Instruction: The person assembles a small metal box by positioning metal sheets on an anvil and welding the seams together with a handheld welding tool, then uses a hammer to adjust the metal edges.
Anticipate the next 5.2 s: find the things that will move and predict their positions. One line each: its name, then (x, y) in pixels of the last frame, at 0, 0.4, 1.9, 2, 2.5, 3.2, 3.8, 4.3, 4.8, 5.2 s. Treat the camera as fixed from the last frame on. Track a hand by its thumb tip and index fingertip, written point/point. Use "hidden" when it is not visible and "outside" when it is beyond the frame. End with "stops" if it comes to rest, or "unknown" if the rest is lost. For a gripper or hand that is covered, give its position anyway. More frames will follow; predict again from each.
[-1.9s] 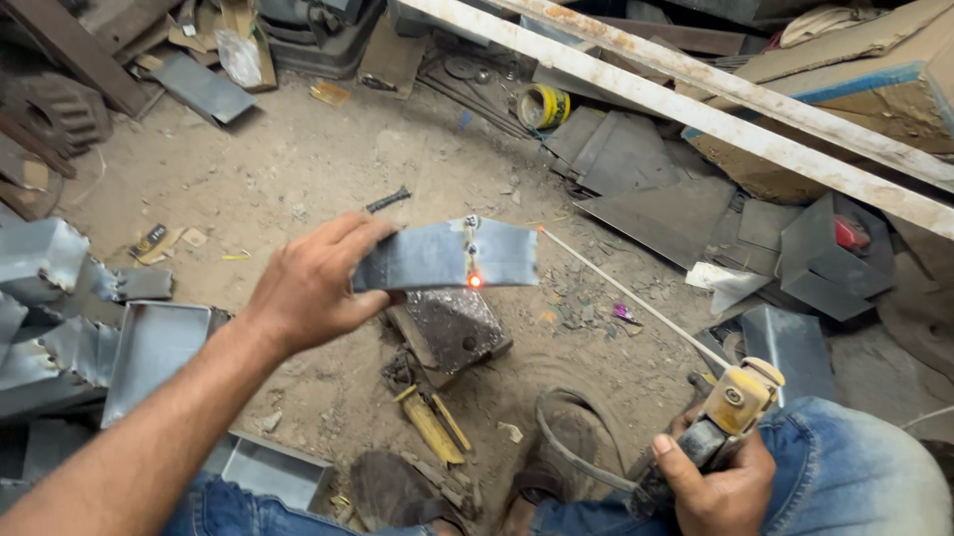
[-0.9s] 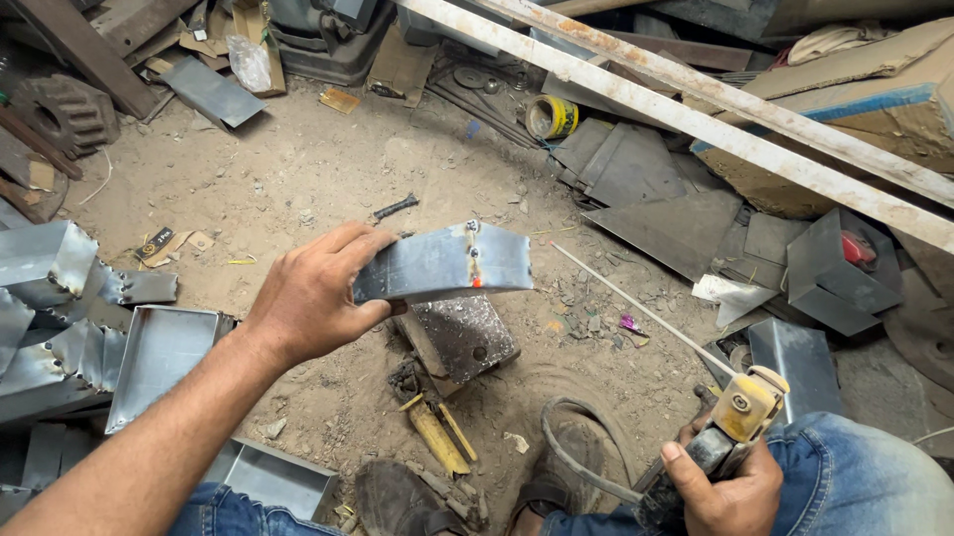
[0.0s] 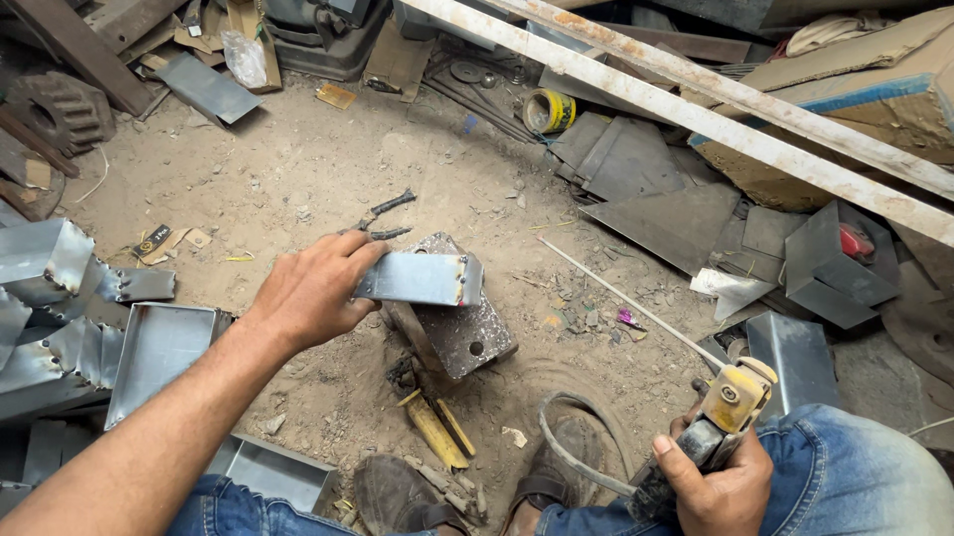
small galvanized metal box: (414, 278) (416, 277) (417, 284) (417, 282) (417, 280) (415, 267) (406, 254) (406, 258) (416, 268) (416, 269)
left hand: (366, 301)/(381, 245) (371, 303)/(384, 247) (384, 318)/(394, 253) (385, 316)/(395, 247) (393, 334)/(387, 272) (409, 267)/(406, 252) (408, 281)/(399, 268) (391, 291)/(419, 243) (404, 287)/(416, 234) (389, 284)/(401, 228)

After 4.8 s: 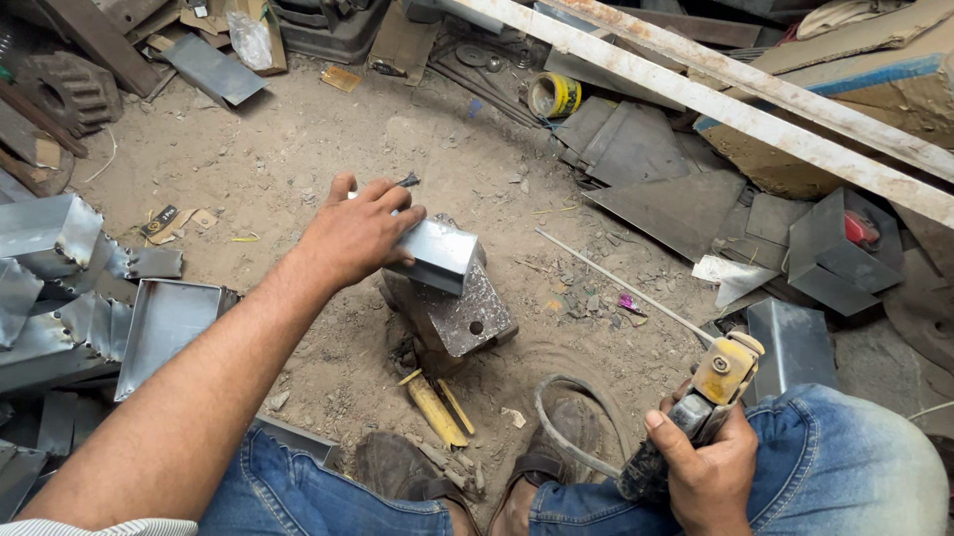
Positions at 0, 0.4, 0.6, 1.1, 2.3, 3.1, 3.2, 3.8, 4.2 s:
yellow and black welding electrode holder with rod: (705, 398) (699, 402) (696, 408) (698, 416) (668, 443) (661, 447) (660, 445) (658, 448) (673, 453)
left hand: (406, 266)/(418, 214) (390, 263)/(403, 208) (386, 257)/(401, 208) (382, 234)/(403, 184) (397, 245)/(416, 201) stops
right hand: (654, 415)/(679, 398) (646, 423)/(675, 406) (643, 427)/(673, 407) (643, 436)/(672, 412) (622, 467)/(651, 428) stops

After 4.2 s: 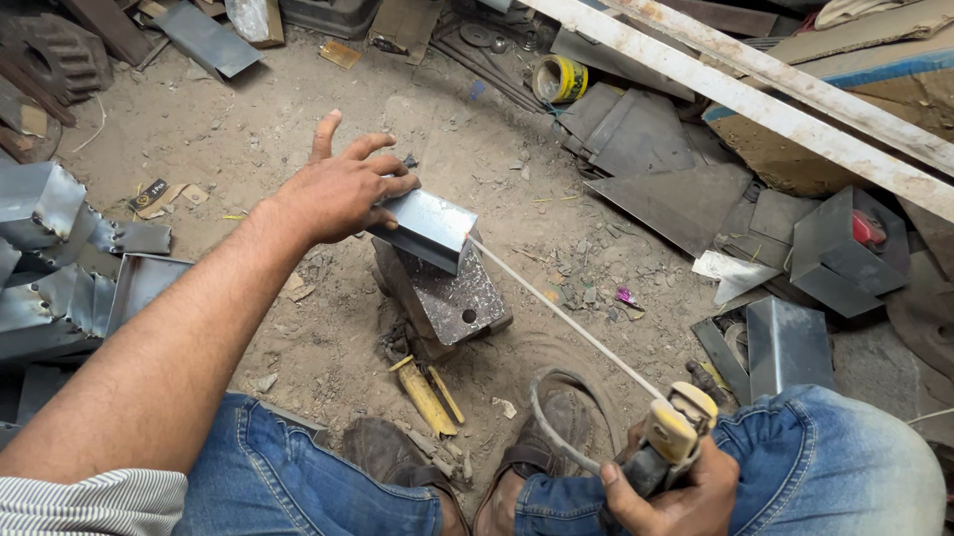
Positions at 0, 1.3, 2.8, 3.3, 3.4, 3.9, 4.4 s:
yellow and black welding electrode holder with rod: (663, 450) (684, 448) (685, 443) (667, 445) (663, 442) (655, 438) (690, 440)
right hand: (612, 465)/(643, 427) (625, 456)/(651, 430) (631, 459)/(652, 434) (619, 465)/(645, 430) (616, 468)/(642, 429) (612, 465)/(640, 424) (629, 452)/(657, 426)

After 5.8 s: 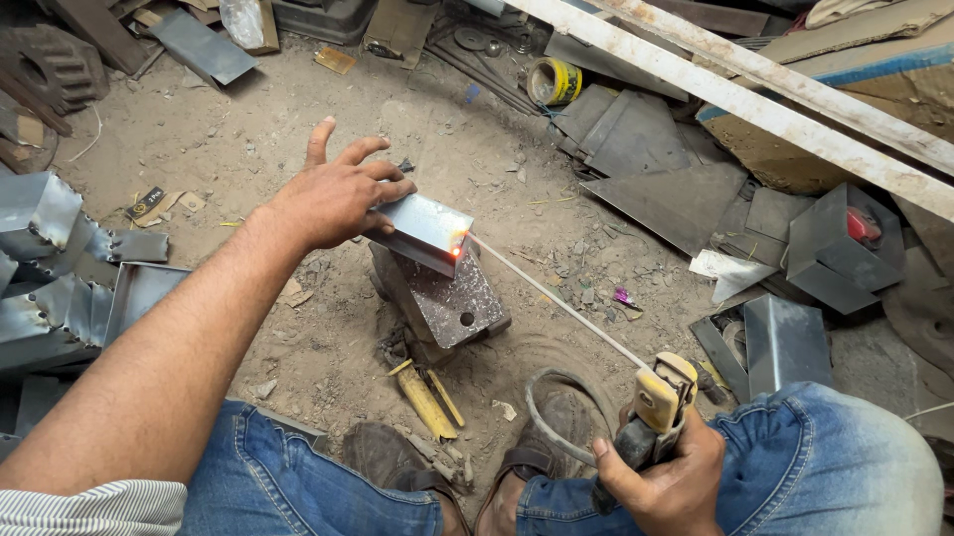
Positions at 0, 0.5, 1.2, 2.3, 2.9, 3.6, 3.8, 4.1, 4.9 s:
yellow and black welding electrode holder with rod: (650, 418) (646, 418) (663, 419) (646, 394) (644, 393) (645, 396) (645, 393) (670, 397) (645, 395)
right hand: (603, 441)/(630, 416) (600, 442)/(627, 410) (610, 440)/(639, 414) (597, 418)/(631, 394) (596, 419)/(627, 394) (596, 421)/(635, 382) (594, 419)/(622, 394) (610, 417)/(641, 394) (594, 419)/(627, 398)

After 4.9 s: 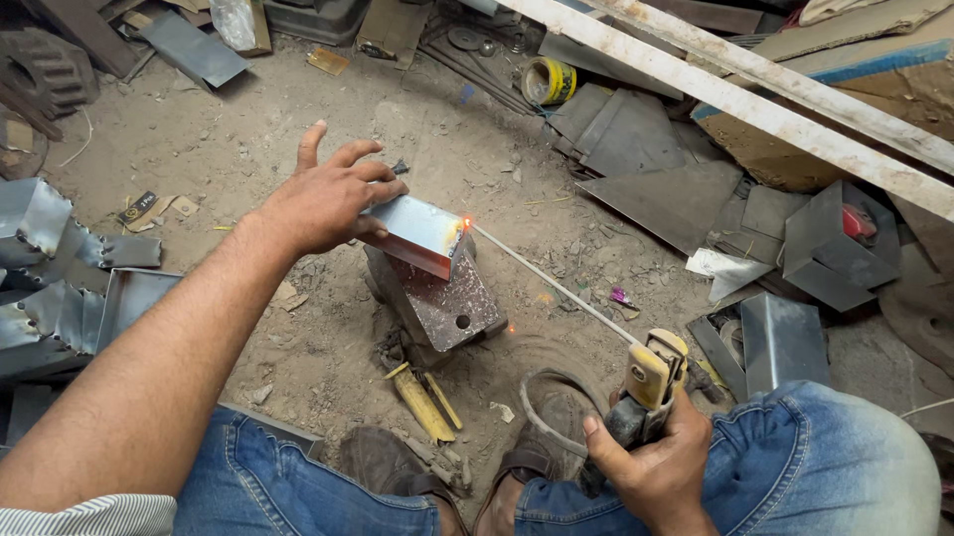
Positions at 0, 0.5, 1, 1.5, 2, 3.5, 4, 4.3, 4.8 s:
small galvanized metal box: (407, 234) (407, 233) (408, 231) (412, 229) (395, 269) (403, 259) (406, 249) (398, 257) (411, 251)
yellow and black welding electrode holder with rod: (641, 396) (667, 395) (671, 395) (680, 397) (690, 398) (684, 403) (682, 407) (676, 405) (661, 411)
left hand: (381, 241)/(402, 188) (375, 234)/(401, 194) (379, 253)/(401, 187) (384, 224)/(403, 182) (388, 228)/(395, 223) (407, 233)/(410, 226) (385, 267)/(388, 264) (395, 241)/(408, 222) (376, 277)/(404, 220)
right hand: (590, 420)/(623, 399) (609, 416)/(641, 393) (614, 416)/(643, 401) (624, 414)/(653, 400) (631, 418)/(660, 401) (626, 422)/(656, 406) (625, 427)/(654, 411) (621, 424)/(649, 411) (610, 433)/(639, 414)

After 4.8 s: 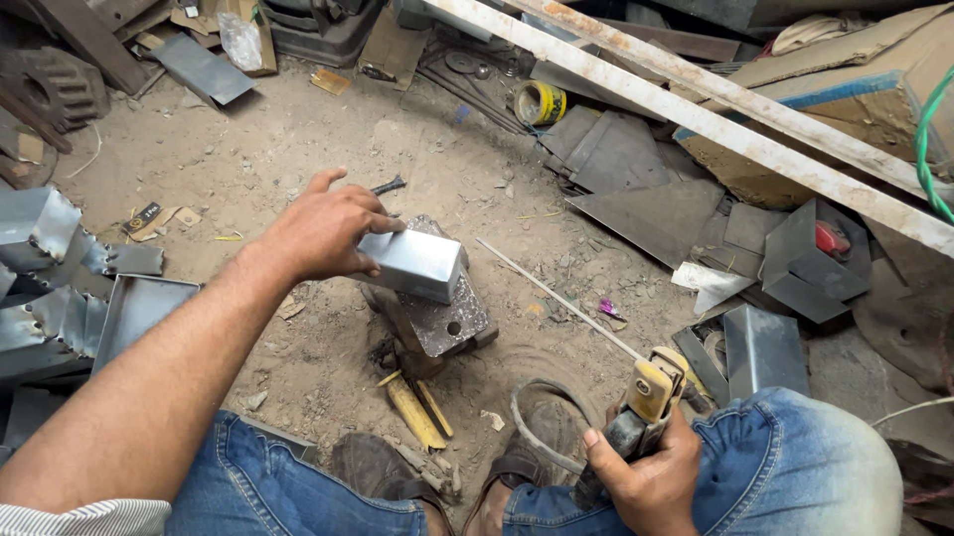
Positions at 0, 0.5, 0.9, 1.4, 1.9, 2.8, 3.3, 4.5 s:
yellow and black welding electrode holder with rod: (641, 412) (630, 409) (626, 402) stops
left hand: (371, 284)/(399, 231) (387, 276)/(404, 221) (388, 270)/(402, 218) (386, 274)/(403, 221) (386, 273)/(403, 222) (384, 275)/(403, 221) (388, 263)/(396, 219) (388, 272)/(405, 220)
right hand: (592, 434)/(620, 416) (581, 428)/(609, 412) (576, 426)/(602, 406) stops

